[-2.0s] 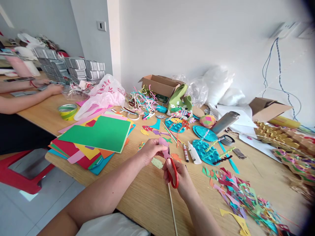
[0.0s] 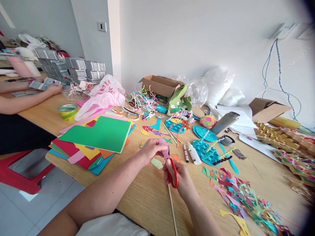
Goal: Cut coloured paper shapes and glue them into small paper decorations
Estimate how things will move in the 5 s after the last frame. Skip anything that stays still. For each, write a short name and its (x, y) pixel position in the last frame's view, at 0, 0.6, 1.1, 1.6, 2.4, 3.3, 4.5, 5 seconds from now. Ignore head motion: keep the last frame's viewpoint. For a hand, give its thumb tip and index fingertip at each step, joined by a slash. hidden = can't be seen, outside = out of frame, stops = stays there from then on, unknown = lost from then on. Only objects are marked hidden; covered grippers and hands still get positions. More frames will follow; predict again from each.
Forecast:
red-handled scissors: (172, 168) (172, 168) (172, 168) (181, 162) (185, 162) (175, 167) stops
right hand: (166, 158)/(163, 172) (164, 159)/(163, 171) (165, 158)/(163, 170) (168, 159)/(170, 159) (172, 158)/(176, 158) (169, 159)/(165, 169) stops

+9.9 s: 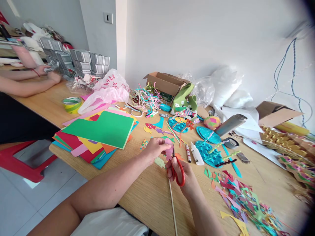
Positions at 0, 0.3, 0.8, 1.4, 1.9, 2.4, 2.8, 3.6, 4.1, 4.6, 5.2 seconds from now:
red-handled scissors: (176, 165) (176, 165) (176, 165) (176, 165) (176, 165) (176, 166) (176, 165) (192, 162) (191, 162) (193, 177) (197, 172)
pink paper cutout: (169, 149) (169, 149) (169, 149) (169, 149) (169, 149) (168, 150) (168, 150) (173, 156) (176, 152) (175, 157) (172, 149)
left hand: (173, 146)/(171, 151) (173, 146)/(171, 150) (173, 146)/(171, 150) (173, 146)/(172, 149) (174, 147)/(172, 149) (173, 148)/(172, 149) (173, 148)/(172, 150) (178, 156)/(176, 157) (181, 154)/(178, 154) (182, 166)/(185, 156) (180, 152)/(178, 152)
right hand: (172, 157)/(167, 168) (171, 157)/(167, 168) (171, 157)/(167, 168) (171, 157)/(168, 170) (171, 157)/(168, 170) (170, 158)/(169, 171) (170, 158)/(169, 171) (178, 157)/(182, 156) (176, 158)/(181, 155) (185, 165)/(187, 162) (186, 161)/(195, 157)

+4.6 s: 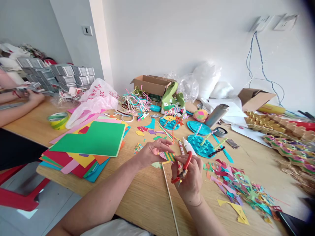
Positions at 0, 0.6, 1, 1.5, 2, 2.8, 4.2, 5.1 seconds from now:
red-handled scissors: (183, 172) (186, 167) (182, 159) (185, 158) (174, 161) (168, 165) stops
pink paper cutout: (165, 155) (161, 148) (167, 147) (169, 153) (159, 144) stops
left hand: (172, 163)/(173, 153) (169, 150)/(167, 150) (166, 147)/(163, 146) (171, 154)/(170, 153) (164, 144)/(162, 146) (165, 145)/(163, 148) stops
right hand: (175, 162)/(176, 158) (176, 157)/(182, 152) (167, 156)/(175, 151) (172, 154)/(177, 152) (168, 152)/(167, 162) (160, 157)/(161, 169) stops

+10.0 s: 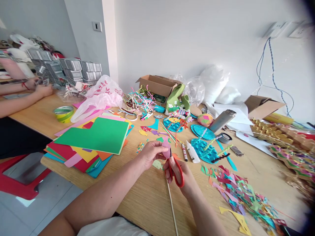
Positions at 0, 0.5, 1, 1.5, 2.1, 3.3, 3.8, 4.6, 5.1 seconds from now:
right hand: (169, 157)/(163, 169) (167, 157)/(164, 170) (166, 158)/(164, 170) (162, 160)/(167, 171) (166, 157)/(167, 170) (165, 157)/(165, 169) (165, 157)/(163, 169) (163, 159)/(166, 172) (166, 158)/(164, 170)

